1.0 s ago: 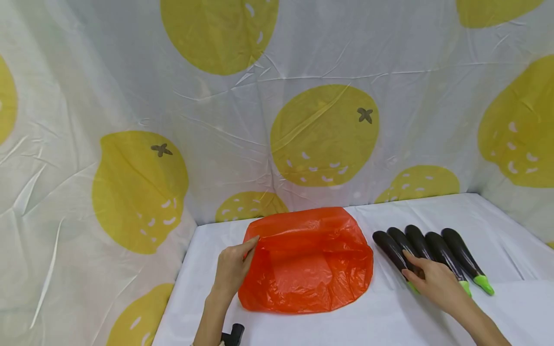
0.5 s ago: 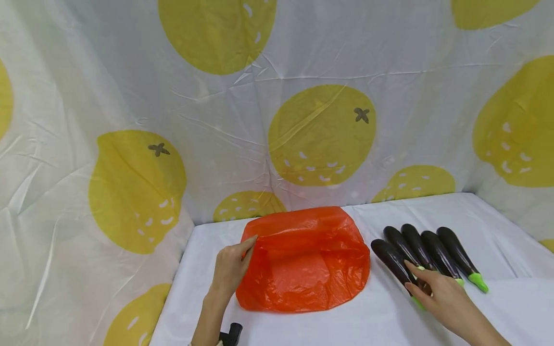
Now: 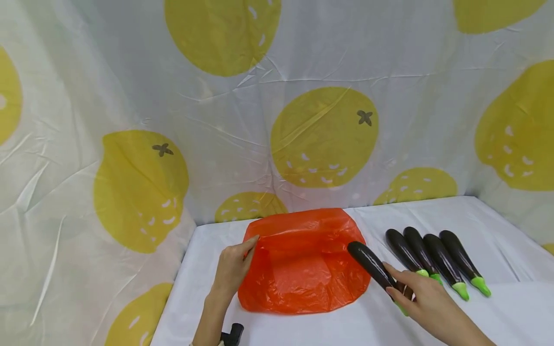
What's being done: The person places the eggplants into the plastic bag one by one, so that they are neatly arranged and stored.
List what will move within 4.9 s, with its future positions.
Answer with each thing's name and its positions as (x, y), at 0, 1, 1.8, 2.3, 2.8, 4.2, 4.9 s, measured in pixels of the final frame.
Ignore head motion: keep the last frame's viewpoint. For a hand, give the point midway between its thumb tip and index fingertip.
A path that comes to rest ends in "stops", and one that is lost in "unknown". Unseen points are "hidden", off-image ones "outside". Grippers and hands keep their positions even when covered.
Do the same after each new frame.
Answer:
dark purple eggplant: (375, 269) (304, 274) (288, 283) (286, 280) (281, 277) stops
right hand: (390, 280) (317, 283) (306, 291) (298, 291) (293, 288) (336, 288) (409, 263)

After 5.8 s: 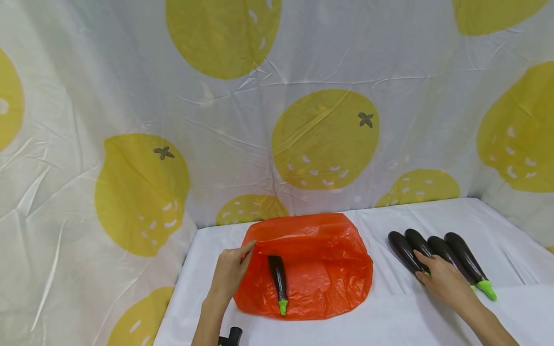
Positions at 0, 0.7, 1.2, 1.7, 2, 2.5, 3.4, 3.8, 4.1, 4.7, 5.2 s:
dark purple eggplant: (409, 257) (408, 260) (405, 257) (385, 257) (358, 258) (335, 262) (308, 268) (303, 268) (303, 274) (299, 278) (293, 278)
right hand: (424, 263) (422, 264) (420, 266) (400, 266) (373, 268) (349, 270) (319, 274) (314, 275) (312, 279) (307, 290) (300, 290)

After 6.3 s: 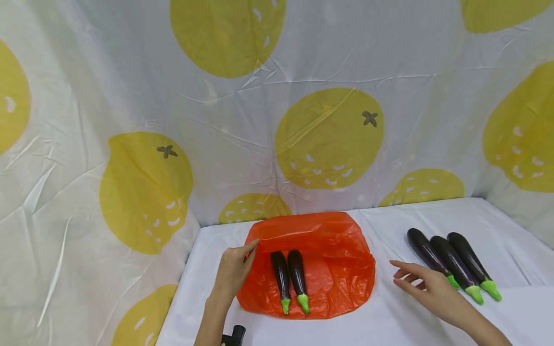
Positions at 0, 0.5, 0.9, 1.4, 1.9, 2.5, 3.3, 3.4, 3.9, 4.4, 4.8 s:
dark purple eggplant: (429, 255) (429, 255) (429, 255) (428, 253) (424, 254) (411, 247) (370, 256) (359, 260) (333, 268) (324, 272) (321, 274)
right hand: (399, 276) (438, 264) (449, 261) (447, 263) (442, 261) (427, 259) (385, 267) (376, 272) (347, 279) (334, 280) (329, 281)

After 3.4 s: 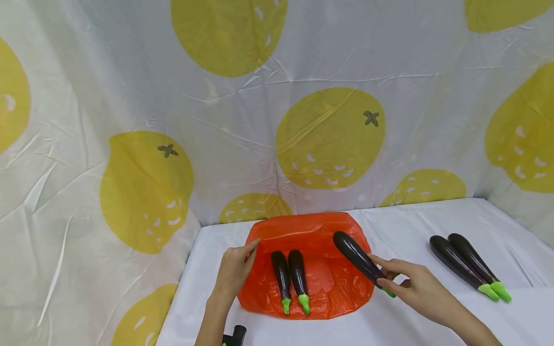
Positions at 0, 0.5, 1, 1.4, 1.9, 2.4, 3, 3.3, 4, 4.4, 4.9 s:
dark purple eggplant: (361, 260) (334, 268) (325, 273) (322, 274) (315, 276) (307, 275) stops
right hand: (378, 272) (348, 279) (335, 280) (330, 281) (322, 285) (314, 285) (331, 282) (365, 281) (459, 261) (477, 264) (475, 270)

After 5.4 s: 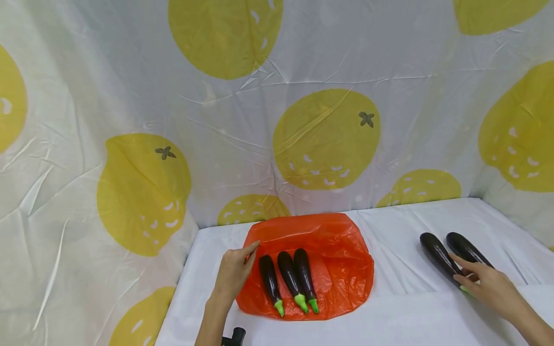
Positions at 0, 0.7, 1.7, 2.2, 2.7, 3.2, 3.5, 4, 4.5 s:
dark purple eggplant: (443, 259) (405, 260) (360, 272) (335, 271) (326, 270) (322, 274) stops
right hand: (455, 264) (419, 266) (375, 279) (346, 276) (336, 275) (329, 278) (325, 282) (334, 282) (401, 279)

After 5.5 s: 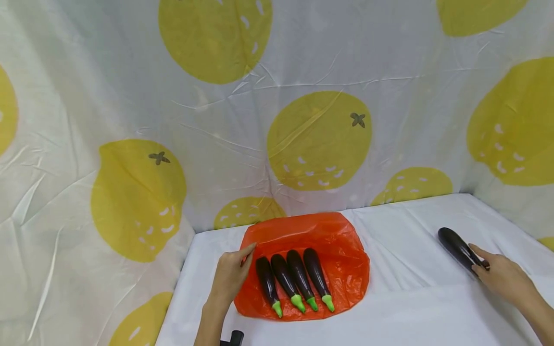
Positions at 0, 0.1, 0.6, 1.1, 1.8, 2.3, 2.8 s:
dark purple eggplant: (463, 253) (462, 253) (450, 254) (426, 254) (386, 257) (363, 267) hidden
right hand: (482, 257) (481, 258) (468, 258) (438, 260) (401, 264) (379, 275) unknown

